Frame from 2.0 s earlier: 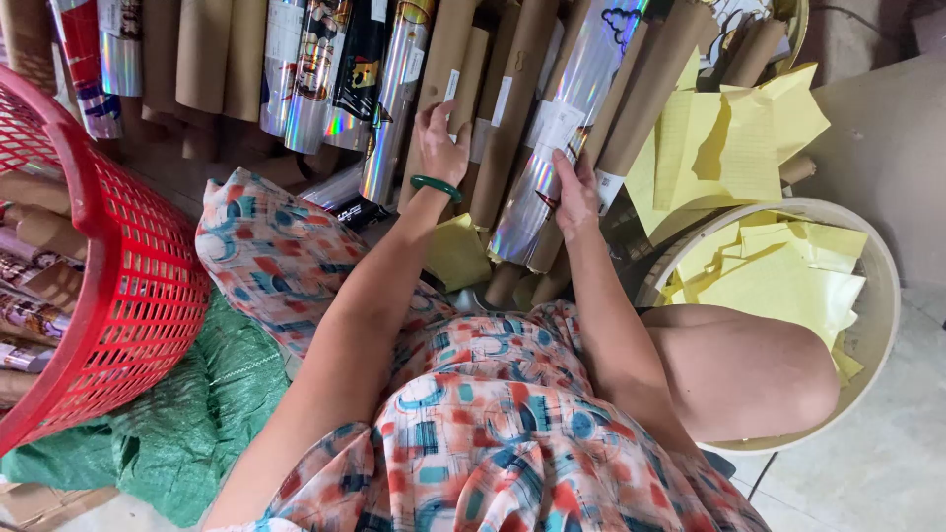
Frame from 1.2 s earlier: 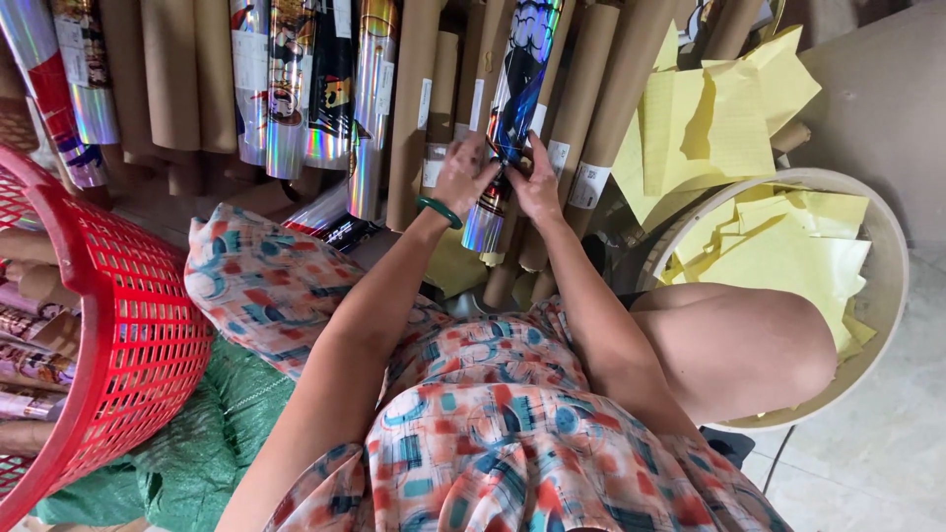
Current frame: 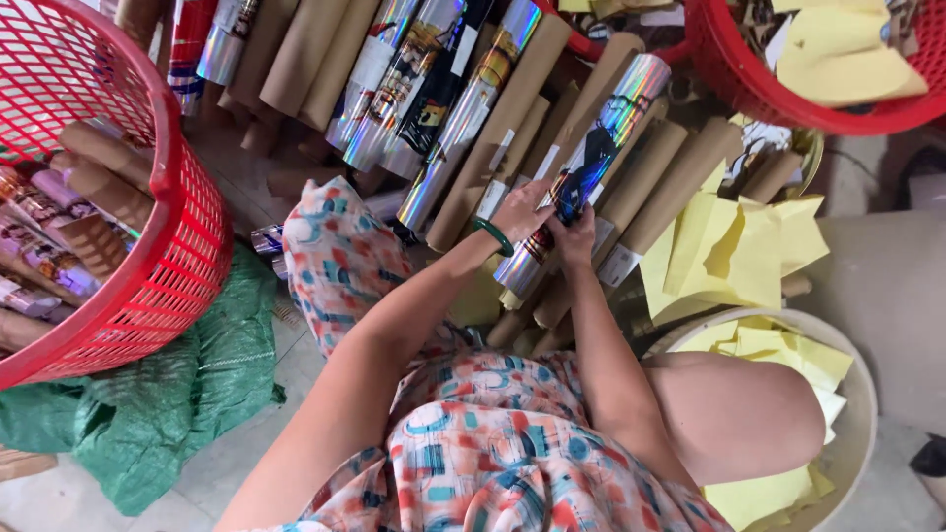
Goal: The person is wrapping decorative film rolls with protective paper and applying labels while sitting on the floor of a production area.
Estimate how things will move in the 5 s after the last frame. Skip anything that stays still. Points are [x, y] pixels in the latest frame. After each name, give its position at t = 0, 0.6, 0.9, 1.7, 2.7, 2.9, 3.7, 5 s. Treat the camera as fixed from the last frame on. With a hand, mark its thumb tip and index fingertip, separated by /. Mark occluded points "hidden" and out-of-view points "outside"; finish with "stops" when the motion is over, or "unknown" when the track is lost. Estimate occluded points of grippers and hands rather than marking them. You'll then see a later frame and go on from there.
holographic film roll with blue-black print: [582, 174] [559, 106] [483, 35] [449, 37] [463, 21] [465, 18] [495, 41] [588, 192]
brown cardboard tube: hidden hidden hidden outside outside outside outside [581, 145]
brown cardboard tube with label: [498, 133] [477, 101] stops
holographic roll with gold print: [470, 115] [422, 112] [435, 72] hidden hidden hidden hidden hidden
short holographic roll with cartoon print: [402, 81] [402, 81] [378, 86] [403, 104] [410, 65] stops
silver holographic roll with red-blue end: [371, 66] [371, 66] [371, 66] [427, 24] [429, 80] stops
black film roll with white lettering: [442, 86] [442, 86] [442, 86] outside outside stops
left hand: [552, 208]/[551, 183] [474, 102]/[456, 70] [396, 74]/[375, 45] [412, 55]/[385, 32] [389, 30]/outside [394, 44]/[366, 8] [437, 25]/[442, 12] [516, 204]/[501, 170]
right hand: [549, 212]/[577, 192] [564, 146]/[548, 137] [480, 82]/[485, 69] [417, 108]/[444, 82] [428, 95]/[453, 71] [427, 94]/[456, 67] [486, 73]/[509, 44] [552, 233]/[582, 218]

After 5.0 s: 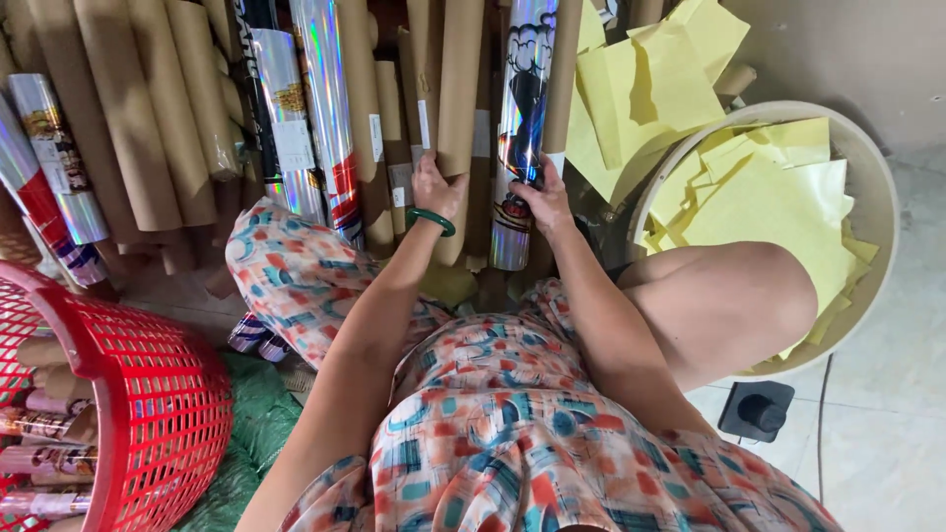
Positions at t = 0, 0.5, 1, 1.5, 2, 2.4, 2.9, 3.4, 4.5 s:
holographic film roll with blue-black print: [522, 126] [505, 131] [536, 134] [532, 116] [532, 122] [531, 123] [548, 124] stops
brown cardboard tube: [458, 115] [464, 107] [470, 92] stops
white paper label: hidden [485, 155] [529, 126] [524, 113] [522, 145] [520, 152] [479, 114] [482, 111] [495, 103]
left hand: [465, 176]/[433, 153] [468, 148]/[444, 131] [520, 185]/[498, 141] [514, 194]/[479, 138] [500, 220]/[490, 158] [510, 185]/[489, 141] [488, 113]/[487, 99] [493, 116]/[483, 95] [451, 104]/[456, 105]
right hand: [511, 186]/[534, 151] [505, 181]/[504, 147] [535, 140]/[510, 126] [505, 156]/[516, 133] [525, 154]/[555, 135] [525, 157]/[547, 146] [519, 133]/[514, 130] [515, 139]/[512, 140] [531, 126]/[533, 126]

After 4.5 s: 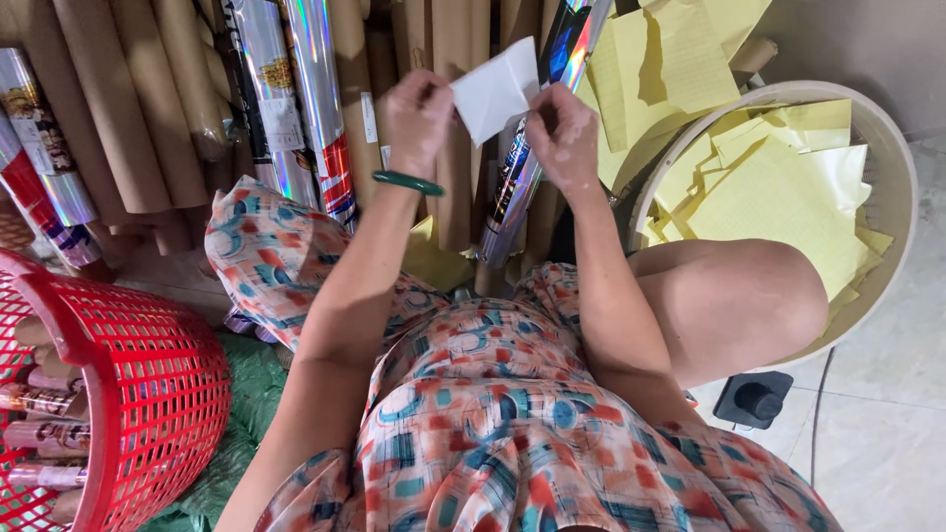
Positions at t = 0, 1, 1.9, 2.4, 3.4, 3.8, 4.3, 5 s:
holographic film roll with blue-black print: [538, 126] [538, 126] [538, 126] [538, 126] [475, 119] [455, 114] [447, 100] [440, 96]
brown cardboard tube: [452, 140] [447, 70] [473, 129] [458, 111] [455, 225] stops
white paper label: [495, 90] [466, 110] [472, 117] [455, 118] hidden hidden [460, 191] [460, 191]
left hand: [450, 91]/[455, 92] [486, 162]/[477, 131] [472, 155]/[453, 121] [462, 119]/[448, 123] [463, 55]/[487, 61] [449, 46]/[479, 51] [404, 10]/[457, 21] [389, 13]/[441, 29]
right hand: [534, 115]/[535, 115] [494, 102]/[495, 89] [472, 104]/[490, 77] [501, 96]/[514, 75] [491, 145]/[499, 129] [493, 140]/[498, 131] [594, 280]/[606, 272] [542, 225]/[533, 196]

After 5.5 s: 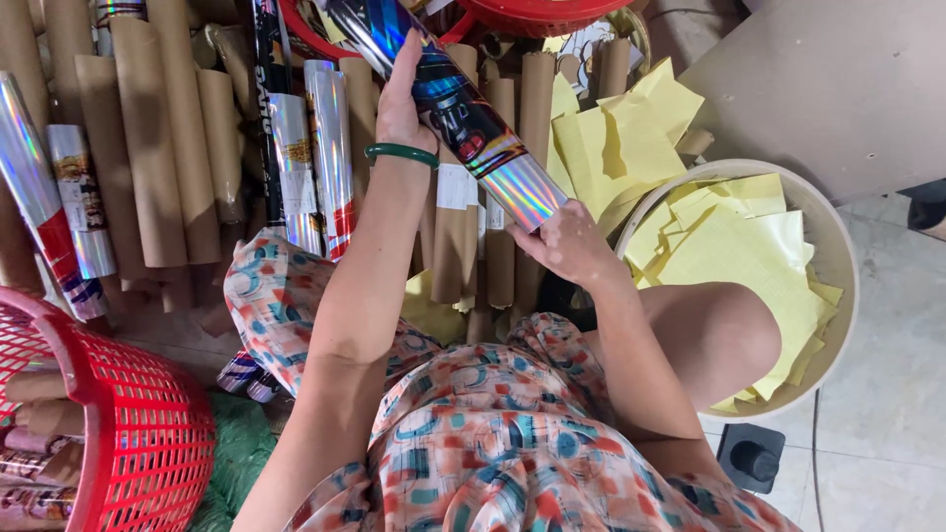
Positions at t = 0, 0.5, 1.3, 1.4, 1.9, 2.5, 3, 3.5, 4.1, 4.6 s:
holographic film roll with blue-black print: [443, 100] [423, 74] [413, 37] [423, 37] [434, 43] [439, 61] [413, 65] [415, 64] [435, 77] [432, 65]
left hand: [408, 42]/[419, 38] [403, 21]/[421, 20] outside outside outside outside outside outside outside outside
right hand: [521, 236]/[528, 230] [526, 240]/[520, 231] [522, 240]/[519, 211] [512, 227]/[512, 194] [517, 273]/[520, 210] [495, 257]/[504, 206] [514, 233]/[514, 218] [498, 233]/[498, 224] [537, 283]/[500, 239] [513, 269]/[498, 227]

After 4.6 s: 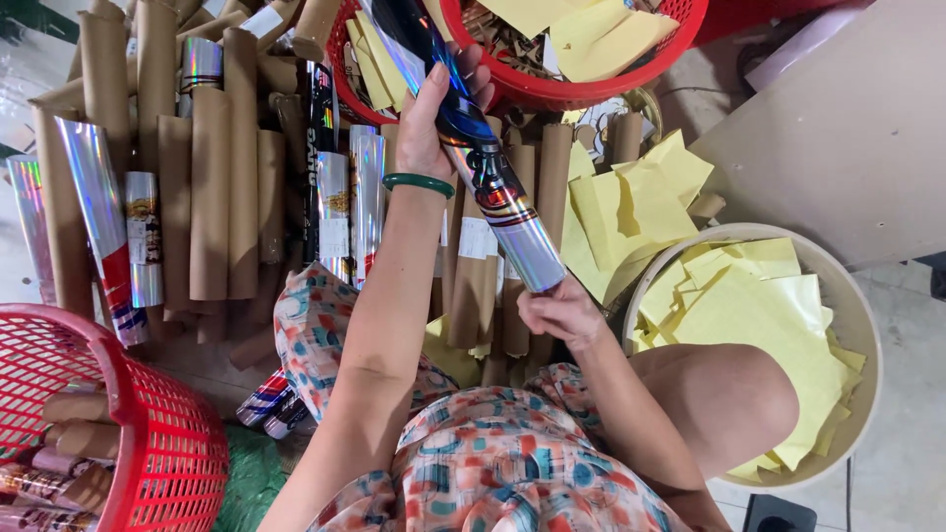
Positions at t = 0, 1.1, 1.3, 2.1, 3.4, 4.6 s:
holographic film roll with blue-black print: [461, 126] [444, 159] [462, 181] [537, 187] [508, 198] [501, 198]
left hand: [442, 69]/[453, 52] [410, 139]/[431, 127] [454, 162]/[456, 146] [499, 257]/[485, 201] [510, 228]/[503, 211] [514, 195]/[511, 185]
right hand: [530, 306]/[517, 267] [483, 265]/[521, 211] [480, 284]/[502, 241] [574, 200]/[613, 159] [659, 133]/[656, 133] [617, 149]/[612, 142]

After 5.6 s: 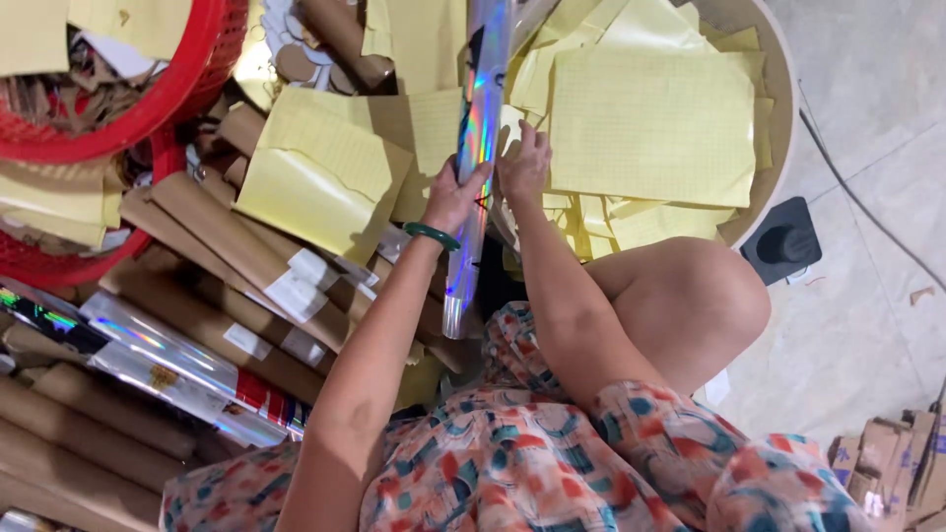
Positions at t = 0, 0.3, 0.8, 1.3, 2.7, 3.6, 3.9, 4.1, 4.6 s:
holographic film roll with blue-black print: [476, 155] [461, 154] [400, 166] [282, 274] [250, 430] [265, 407] [275, 401] [278, 390] [270, 384]
yellow paper sheet: [328, 170] [328, 170] [328, 170] [328, 170] [337, 230] [336, 215] [337, 210] [335, 206] [298, 244]
left hand: [487, 164]/[478, 159] [472, 164]/[463, 160] [388, 153]/[412, 142] [244, 264]/[279, 225] [258, 477]/[274, 437] [228, 407]/[261, 361] [237, 402]/[287, 368] [241, 390]/[287, 360] [231, 393]/[282, 346]
right hand: [502, 157]/[520, 121] [517, 151]/[522, 130] [447, 143]/[437, 116] [301, 258]/[276, 255] [410, 281]/[388, 264] [337, 362]/[301, 334] [321, 356]/[308, 333] [313, 346]/[303, 325] [301, 357]/[283, 336]

